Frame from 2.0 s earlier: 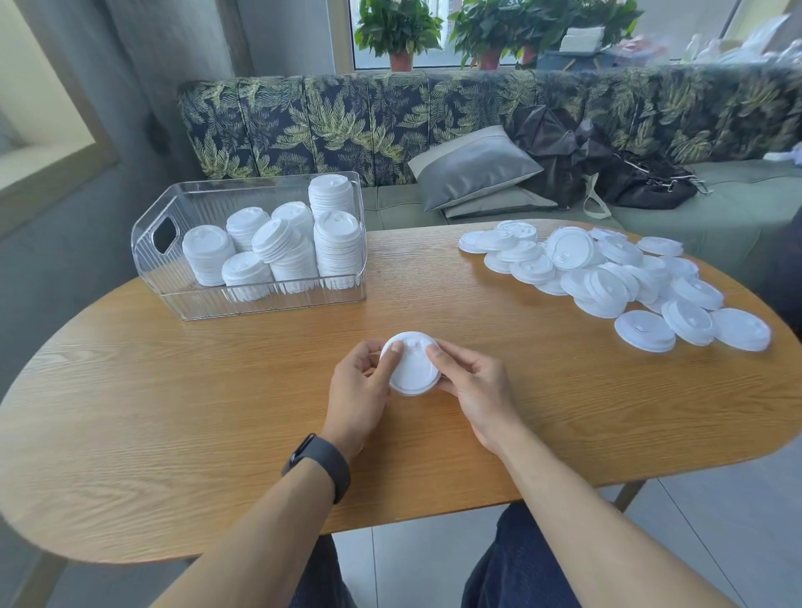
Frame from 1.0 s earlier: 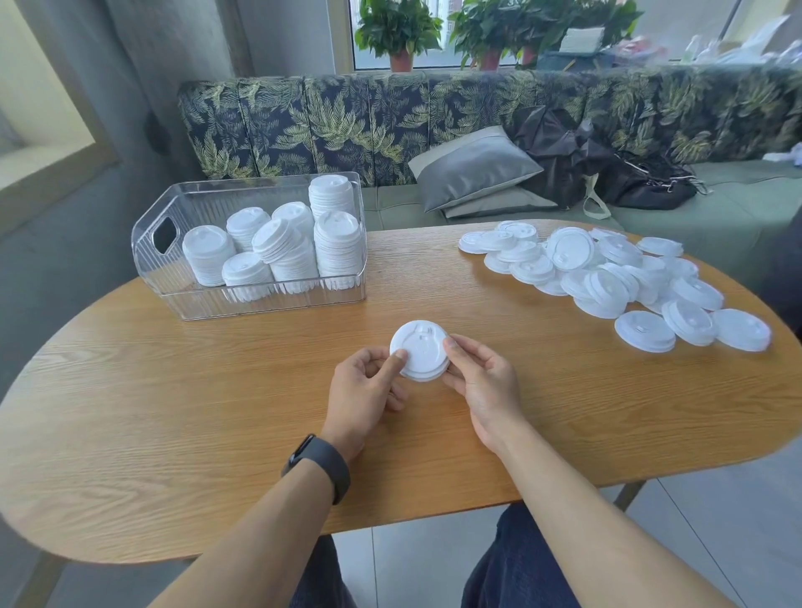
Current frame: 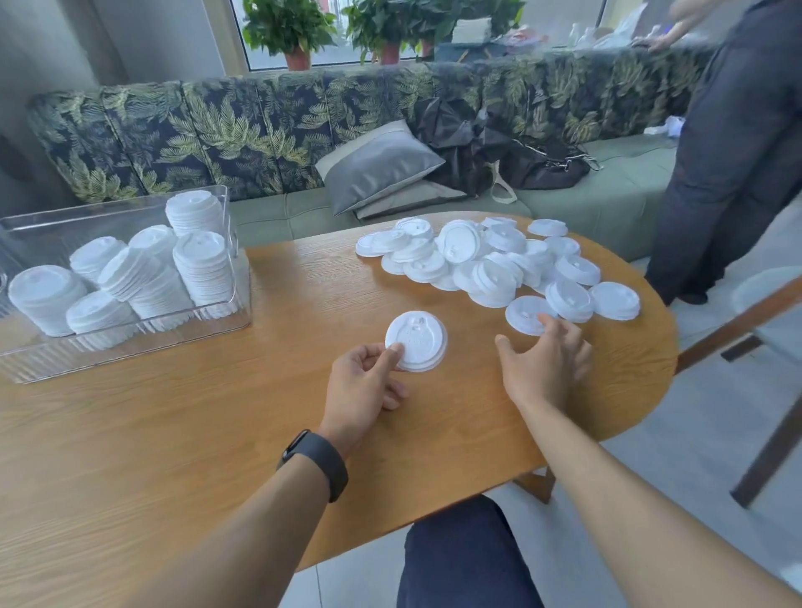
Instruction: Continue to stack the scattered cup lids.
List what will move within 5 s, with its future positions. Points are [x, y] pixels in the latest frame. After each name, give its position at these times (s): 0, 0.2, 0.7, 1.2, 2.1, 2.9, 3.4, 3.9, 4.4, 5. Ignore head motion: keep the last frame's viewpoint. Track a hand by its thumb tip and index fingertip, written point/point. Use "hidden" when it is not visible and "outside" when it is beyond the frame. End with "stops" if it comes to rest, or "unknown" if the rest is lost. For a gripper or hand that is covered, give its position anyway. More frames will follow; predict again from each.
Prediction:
stack of white cup lids: [416, 340] [428, 332] [430, 329] [399, 348] [231, 378] [239, 377] [278, 390] [280, 393] [271, 392] [262, 425]
white cup lid: [530, 315] [531, 315] [528, 315] [484, 346] [301, 404] [308, 380] [315, 384] [293, 387] [280, 389] hidden
left hand: [400, 343]/[396, 351] [413, 335]/[409, 345] [416, 331]/[410, 340] [379, 355]/[379, 361] [206, 396]/[215, 399] [215, 398]/[226, 399] [252, 406]/[259, 407] [248, 403]/[251, 402] [241, 400]/[247, 403] [230, 395]/[251, 400]
right hand: [501, 336]/[540, 317] [515, 323]/[562, 309] [509, 314]/[559, 303] [455, 361]/[505, 329] [302, 401]/[313, 380] [294, 402]/[313, 370] [324, 373]/[296, 370] [315, 392]/[289, 379] [270, 403]/[265, 391] [274, 388]/[267, 392]

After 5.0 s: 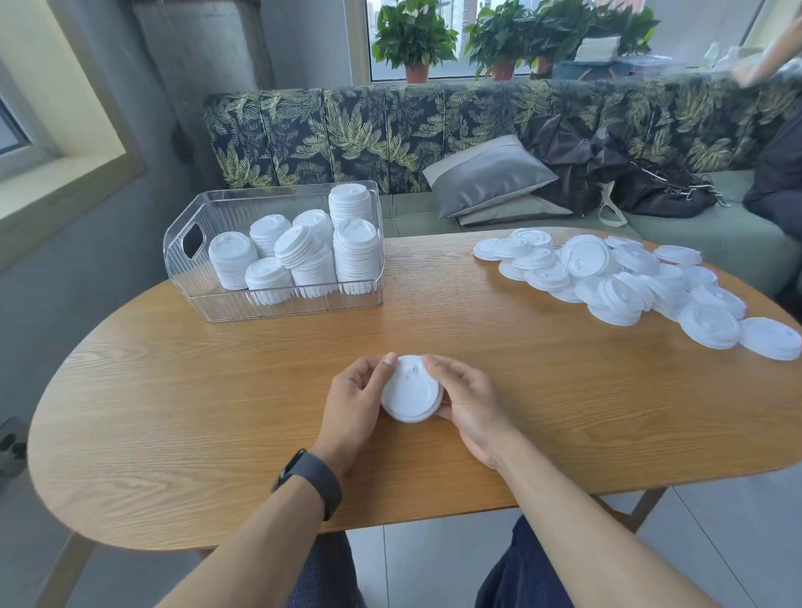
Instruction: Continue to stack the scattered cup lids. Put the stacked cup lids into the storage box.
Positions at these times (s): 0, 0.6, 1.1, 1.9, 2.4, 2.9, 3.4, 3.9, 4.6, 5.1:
stack of white cup lids: [411, 387] [413, 378] [407, 365] [310, 351] [240, 313] [225, 224] [232, 238] stops
left hand: [391, 356]/[402, 365] [393, 358]/[402, 365] [379, 359]/[378, 354] [335, 373]/[299, 328] [267, 336]/[233, 292] [243, 244]/[218, 209] [238, 256]/[223, 238] [239, 247]/[218, 222] [236, 247]/[220, 216] [257, 253]/[252, 276]
right hand: [427, 357]/[415, 361] [430, 358]/[422, 360] [423, 366]/[420, 355] [323, 353]/[328, 337] [282, 307]/[271, 319] [267, 302]/[271, 331] [267, 299]/[270, 324] [264, 299]/[269, 325] [266, 300]/[270, 325] [313, 315]/[311, 328]

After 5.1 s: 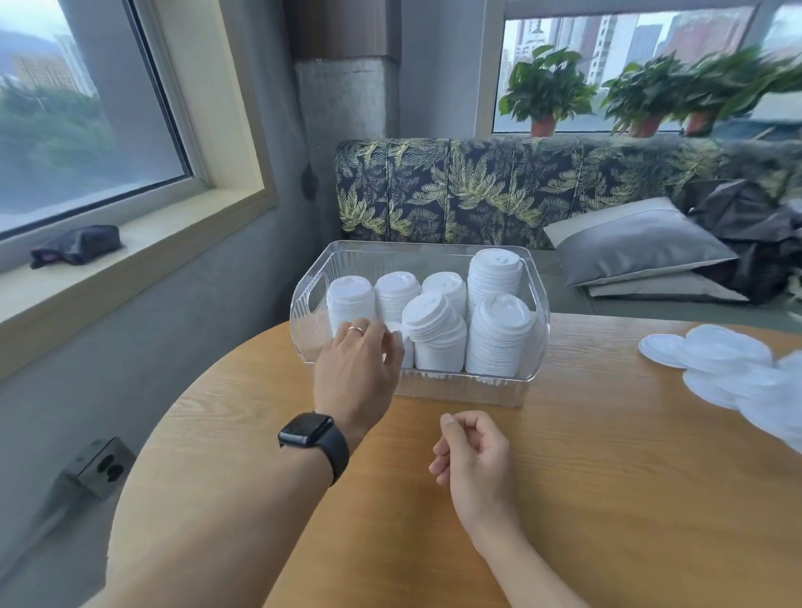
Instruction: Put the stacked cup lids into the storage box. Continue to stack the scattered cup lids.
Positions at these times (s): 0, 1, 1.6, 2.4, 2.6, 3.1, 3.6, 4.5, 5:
stack of white cup lids: hidden hidden outside outside outside outside [686, 509] [570, 475] [582, 486]
white cup lid: hidden hidden outside outside outside outside [754, 563] [621, 537] [740, 519]
left hand: [393, 330]/[382, 356] [771, 569]/outside outside outside outside outside [653, 512]/[651, 521] [545, 488]/[543, 500] [553, 494]/[546, 498]
right hand: [446, 418]/[443, 435] outside outside outside outside outside outside [601, 590]/[611, 555] [781, 543]/[723, 540]

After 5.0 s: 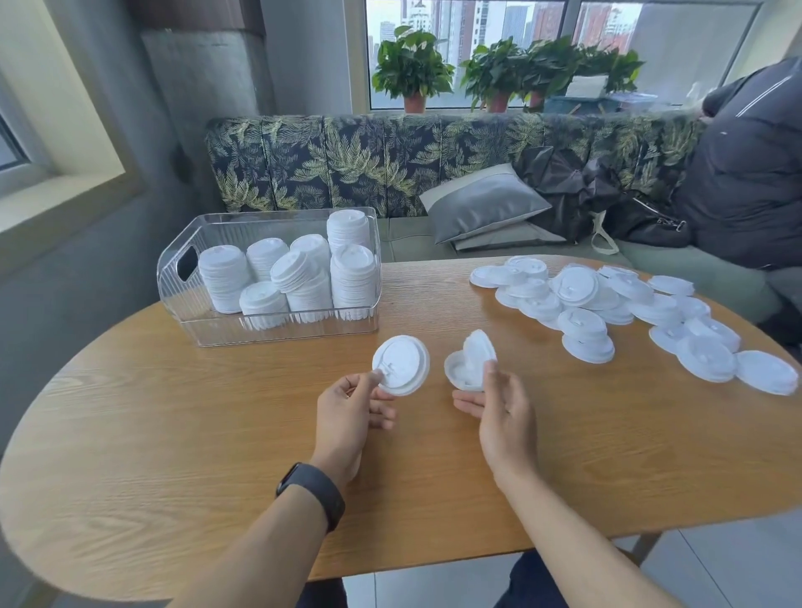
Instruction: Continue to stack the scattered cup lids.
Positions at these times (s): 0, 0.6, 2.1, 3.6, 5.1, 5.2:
stack of white cup lids: [400, 365] [419, 371] [429, 390] [407, 374] [390, 366] [390, 366]
white cup lid: [479, 356] [461, 378] [432, 394] hidden hidden hidden
white cup lid: [461, 371] [461, 371] [461, 371] [467, 374] [436, 384] [438, 380]
left hand: [380, 374]/[380, 380] [398, 376]/[399, 379] [412, 386]/[410, 391] [386, 371]/[387, 384] [370, 369]/[388, 382] [370, 370]/[388, 381]
right hand: [496, 363]/[477, 374] [482, 370]/[472, 383] [447, 387]/[446, 381] [489, 366]/[486, 360] [460, 373]/[437, 373] [460, 375]/[440, 374]

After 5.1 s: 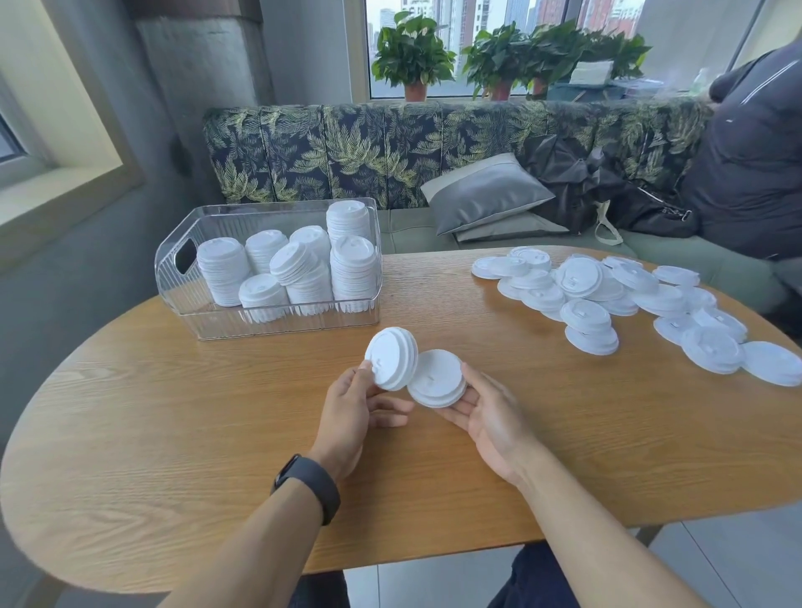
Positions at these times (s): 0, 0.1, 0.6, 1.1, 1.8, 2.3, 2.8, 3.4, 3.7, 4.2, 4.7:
stack of white cup lids: [391, 359] [391, 358] [418, 374] [428, 376] [422, 385] [424, 402] [432, 389] [480, 361] [525, 337] [543, 310] [516, 320]
left hand: [371, 362]/[389, 374] [370, 363]/[389, 374] [392, 368]/[399, 378] [403, 374]/[405, 379] [402, 369]/[411, 380] [410, 372]/[411, 393] [414, 377]/[416, 395] [463, 352]/[462, 366] [509, 329]/[505, 346] [526, 299]/[523, 317] [495, 318]/[500, 338]
right hand: [462, 366]/[439, 366] [461, 367]/[442, 366] [451, 384]/[445, 376] [457, 370]/[438, 362] [441, 379]/[429, 375] [438, 379]/[428, 378] [452, 372]/[442, 373] [552, 364]/[556, 347] [589, 348]/[612, 331] [573, 310]/[610, 308] [561, 331]/[597, 302]

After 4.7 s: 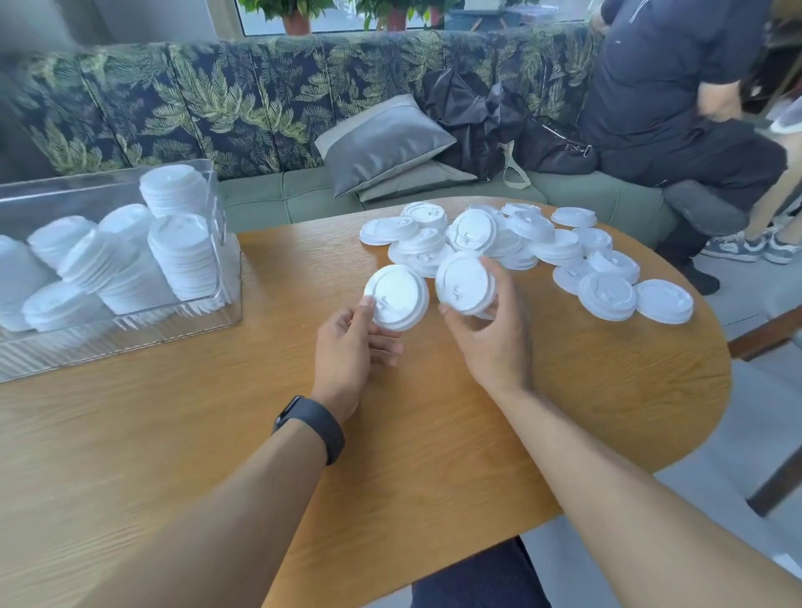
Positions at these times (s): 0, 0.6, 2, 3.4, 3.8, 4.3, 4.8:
stack of white cup lids: [396, 297] [268, 380] [272, 419] [356, 357] [422, 318] [430, 300] [387, 336]
small stack of white cup lids: [465, 283] [336, 377] [279, 420] hidden hidden hidden hidden
white cup lid: [484, 306] [484, 306] [484, 306] [484, 306] [491, 297] [489, 290] [441, 339]
left hand: [369, 298]/[381, 321] [233, 392]/[258, 407] [230, 419]/[246, 414] [332, 349]/[338, 361] [402, 310]/[404, 323] [406, 296]/[412, 307] [354, 336]/[372, 347]
right hand: [447, 303]/[483, 263] [332, 398]/[338, 372] [280, 410]/[282, 393] [458, 348]/[466, 320] [473, 305]/[518, 284] [462, 306]/[500, 273] [410, 368]/[452, 310]

